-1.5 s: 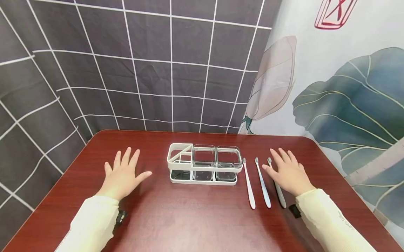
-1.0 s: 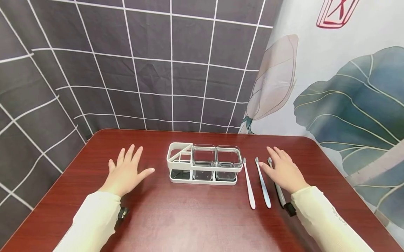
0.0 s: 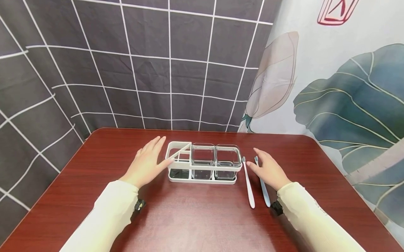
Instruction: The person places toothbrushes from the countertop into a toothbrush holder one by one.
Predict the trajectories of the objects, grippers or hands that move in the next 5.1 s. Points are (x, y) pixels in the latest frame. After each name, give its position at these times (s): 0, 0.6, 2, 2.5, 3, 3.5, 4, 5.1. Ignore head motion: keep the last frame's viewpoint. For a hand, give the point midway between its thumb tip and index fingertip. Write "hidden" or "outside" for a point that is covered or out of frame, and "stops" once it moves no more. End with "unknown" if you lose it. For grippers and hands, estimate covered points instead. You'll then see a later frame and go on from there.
pink toothbrush: (248, 183) (248, 183) (248, 183) (247, 183) (249, 183) (253, 176) (257, 163) (237, 135)
right hand: (255, 156) (251, 159) (249, 169) (248, 170) (247, 170) (252, 161) (260, 146) (242, 118)

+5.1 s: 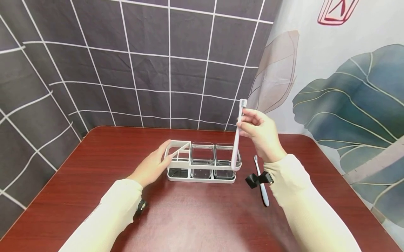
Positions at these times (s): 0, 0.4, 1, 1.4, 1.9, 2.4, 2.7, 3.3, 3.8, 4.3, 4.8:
pink toothbrush: (237, 134) (224, 131) (213, 127) (203, 126) (192, 131) (186, 139) (183, 144) (181, 151) stops
right hand: (242, 117) (230, 115) (220, 112) (210, 113) (196, 120) (189, 131) (186, 136) (182, 143) (181, 144) (181, 141) (195, 141)

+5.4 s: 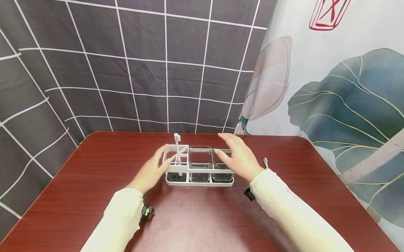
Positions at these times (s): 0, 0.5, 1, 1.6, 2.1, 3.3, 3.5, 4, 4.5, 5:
light blue toothbrush: (257, 180) (257, 180) (257, 180) (257, 180) (257, 180) (256, 181) (255, 181) (257, 180) (256, 171) (256, 163)
right hand: (220, 143) (240, 142) (249, 148) (255, 158) (258, 165) (258, 171) (258, 170) (259, 166) (258, 157) (259, 146)

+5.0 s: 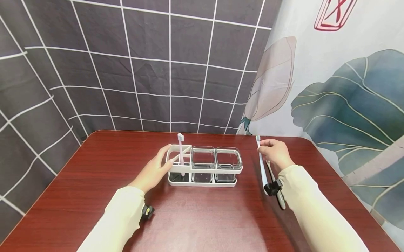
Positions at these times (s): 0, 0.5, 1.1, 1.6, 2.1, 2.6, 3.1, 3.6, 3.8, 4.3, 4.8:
light blue toothbrush: (262, 165) (258, 149) (242, 138) (227, 133) (215, 131) (203, 132) (192, 140) (188, 147) (187, 151) (187, 154) (188, 155)
right hand: (262, 147) (260, 130) (250, 121) (237, 119) (227, 118) (214, 119) (200, 128) (191, 137) (190, 140) (190, 144) (190, 145)

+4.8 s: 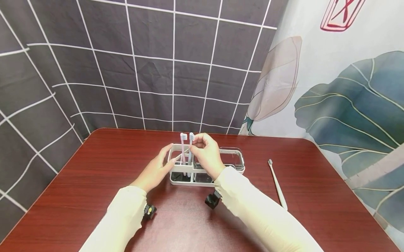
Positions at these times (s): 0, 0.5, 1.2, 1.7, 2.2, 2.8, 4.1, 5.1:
right hand: (193, 145) (193, 145) (200, 143) (220, 144) (239, 143) (258, 146) (275, 159) (277, 168)

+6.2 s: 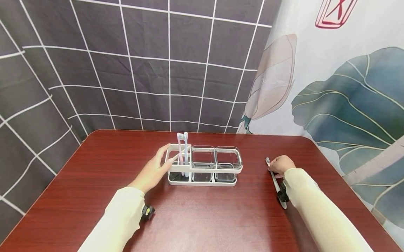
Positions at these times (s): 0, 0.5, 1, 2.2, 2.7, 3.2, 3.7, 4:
gray toothbrush: (275, 183) (277, 181) (272, 169) (266, 146) (262, 133) (245, 131) (222, 132) (210, 135)
right hand: (273, 171) (274, 168) (269, 153) (267, 131) (268, 122) (253, 122) (230, 124) (219, 126)

